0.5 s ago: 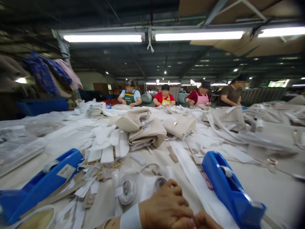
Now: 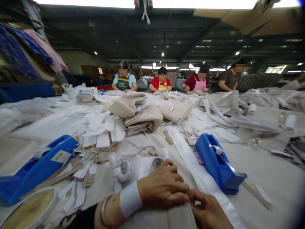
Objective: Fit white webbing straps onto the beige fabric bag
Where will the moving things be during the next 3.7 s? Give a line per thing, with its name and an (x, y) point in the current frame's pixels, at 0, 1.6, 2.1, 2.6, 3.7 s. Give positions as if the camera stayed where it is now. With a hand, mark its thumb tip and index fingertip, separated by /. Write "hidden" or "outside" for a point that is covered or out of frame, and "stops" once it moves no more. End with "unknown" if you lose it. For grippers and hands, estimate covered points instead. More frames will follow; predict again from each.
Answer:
beige fabric bag: (160, 213) (167, 200) (162, 203) (151, 221) hidden
left hand: (190, 204)/(183, 196) (188, 199)/(178, 197) (189, 209)/(178, 203) (190, 202)/(183, 191) (174, 170)/(183, 171)

